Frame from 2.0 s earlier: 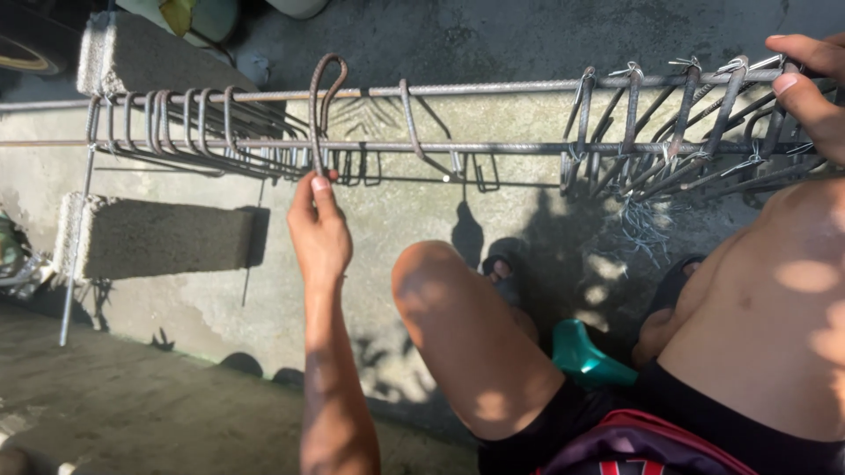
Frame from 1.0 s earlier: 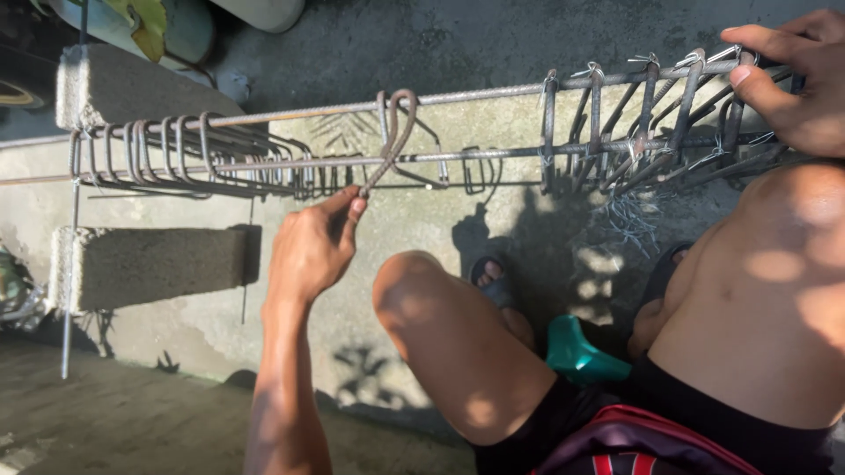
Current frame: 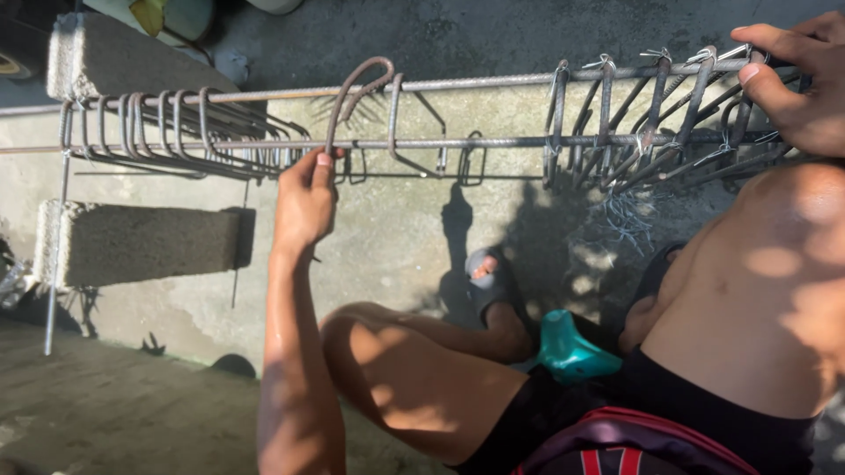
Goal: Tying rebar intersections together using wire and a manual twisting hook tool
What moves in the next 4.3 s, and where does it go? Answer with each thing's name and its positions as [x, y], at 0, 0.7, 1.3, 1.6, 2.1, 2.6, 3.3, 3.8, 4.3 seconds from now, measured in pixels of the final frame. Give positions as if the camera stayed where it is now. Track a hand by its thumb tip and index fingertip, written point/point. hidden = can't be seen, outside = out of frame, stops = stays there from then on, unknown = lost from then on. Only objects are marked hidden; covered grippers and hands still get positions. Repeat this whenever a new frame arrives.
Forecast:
bent rebar twisting hook: [329, 145] [340, 143] [360, 231] [392, 249] [378, 261] [325, 173] [391, 160] [394, 169] [371, 226]
rectangular rebar stirrup: [393, 129] [387, 128] [412, 125] [412, 125] [412, 125] [412, 125] [440, 121] [456, 116] [466, 117]
left hand: [324, 160]/[342, 157] [336, 170]/[339, 153] [373, 255]/[374, 227] [403, 278]/[409, 250] [397, 281]/[397, 256] [341, 203]/[347, 178] [388, 179]/[407, 174] [395, 197]/[411, 181] [381, 255]/[394, 233]
right hand: [755, 76]/[749, 37] [739, 79]/[735, 40] [769, 66]/[762, 27] [764, 71]/[757, 35] [760, 68]/[750, 32] [754, 69]/[749, 31] [757, 74]/[753, 35] [748, 72]/[749, 33] [728, 220]/[726, 232]

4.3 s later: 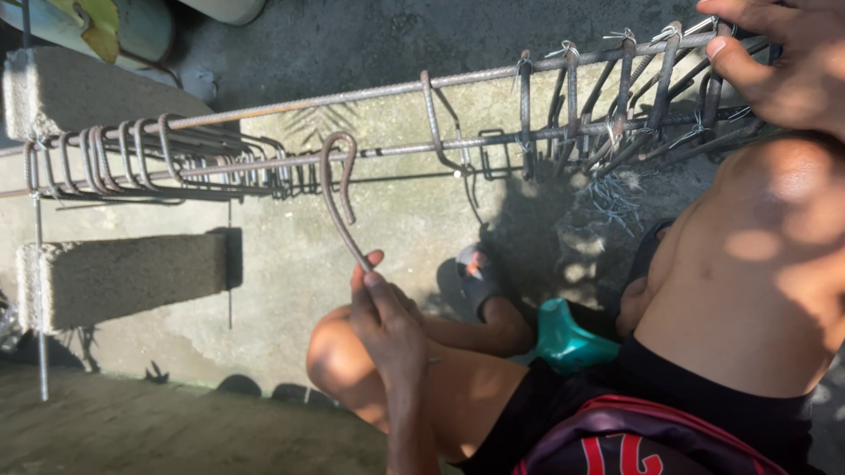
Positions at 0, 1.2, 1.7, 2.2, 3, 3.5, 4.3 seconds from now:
bent rebar twisting hook: [355, 251] [361, 160] [388, 160] [406, 174] [425, 249] [400, 223] [421, 179]
rectangular rebar stirrup: [434, 129] [434, 129] [466, 130] [471, 137] [483, 134] [492, 132] [492, 132]
left hand: [367, 280]/[380, 256] [364, 185]/[382, 172] [382, 182]/[403, 175] [401, 199]/[424, 191] [419, 280]/[443, 267] [402, 253]/[423, 233] [426, 204]/[446, 202]
right hand: [716, 210]/[716, 222] [716, 66]/[709, 31] [731, 58]/[724, 24] [718, 76]/[718, 42] [720, 66]/[712, 35] [729, 64]/[720, 39] [724, 61]/[724, 24]

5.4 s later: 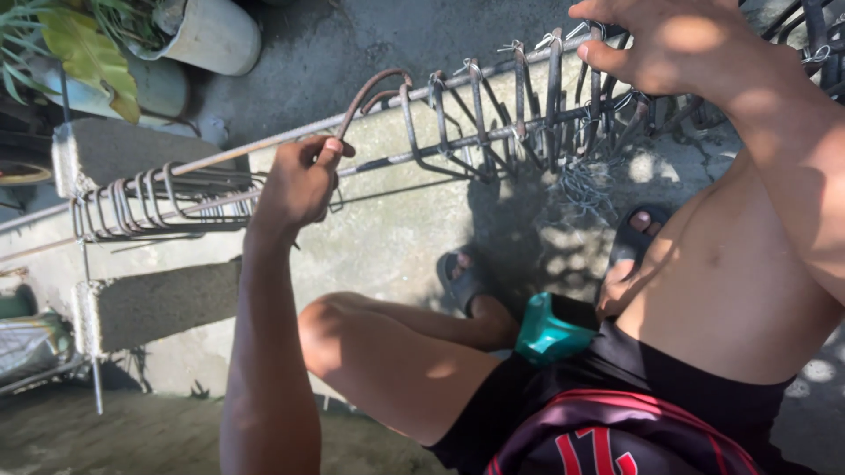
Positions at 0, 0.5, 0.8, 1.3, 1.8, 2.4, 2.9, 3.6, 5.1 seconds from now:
bent rebar twisting hook: [341, 132] [385, 242] [489, 306] [465, 174] [347, 158] [362, 167] [350, 180] [413, 195] [432, 199]
rectangular rebar stirrup: [411, 129] [416, 147] stops
short piece of tie wire: hidden hidden hidden hidden hidden hidden [566, 202] [458, 204] [450, 224]
left hand: [334, 146]/[352, 159] [380, 250]/[397, 240] [462, 287]/[490, 284] [397, 226]/[456, 265] [335, 212]/[392, 236] [358, 213]/[402, 238] [363, 233]/[391, 246] [436, 238]/[446, 225] [448, 237]/[464, 247]
right hand: [589, 50]/[593, 9] [520, 134]/[491, 119] [498, 275]/[459, 260] [427, 236]/[407, 224] [547, 261]/[543, 246] [551, 236]/[552, 224] [559, 217]/[569, 197] [461, 194]/[461, 176] [489, 159]/[481, 186]

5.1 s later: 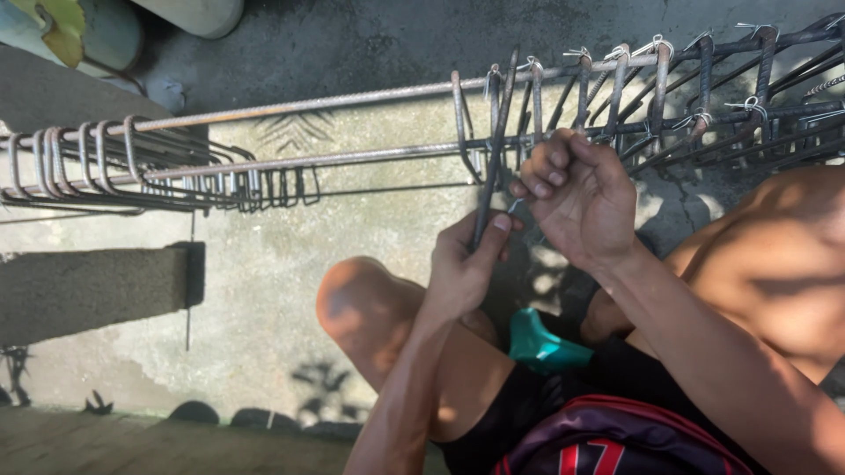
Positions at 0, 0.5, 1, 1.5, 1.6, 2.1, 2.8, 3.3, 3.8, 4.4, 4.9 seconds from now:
bent rebar twisting hook: [491, 178] [504, 180] [510, 185] [520, 185] [520, 186] [481, 182] [544, 189] [525, 208] [525, 203] [508, 188] [445, 167]
short piece of tie wire: [515, 205] [523, 221] [528, 226] [521, 212] [520, 214] [526, 185] [534, 212] [538, 212] [530, 237] [508, 222] [493, 158]
left hand: [504, 220]/[518, 233] [511, 234]/[524, 241] [514, 234]/[521, 243] [517, 224]/[501, 259] [515, 226]/[501, 257] [492, 211]/[514, 233] [536, 241]/[541, 231] [523, 254]/[526, 245] [536, 255]/[536, 250] [509, 235]/[506, 237] [474, 222]/[472, 207]
right hand: [583, 137]/[567, 164] [526, 198]/[559, 221] [532, 189]/[568, 245] [527, 187]/[554, 229] [529, 186]/[558, 229] [537, 179]/[516, 177] [524, 190]/[525, 208] [526, 213]/[507, 218] [522, 242]/[517, 250] [512, 232]/[510, 213] [503, 168]/[503, 158]

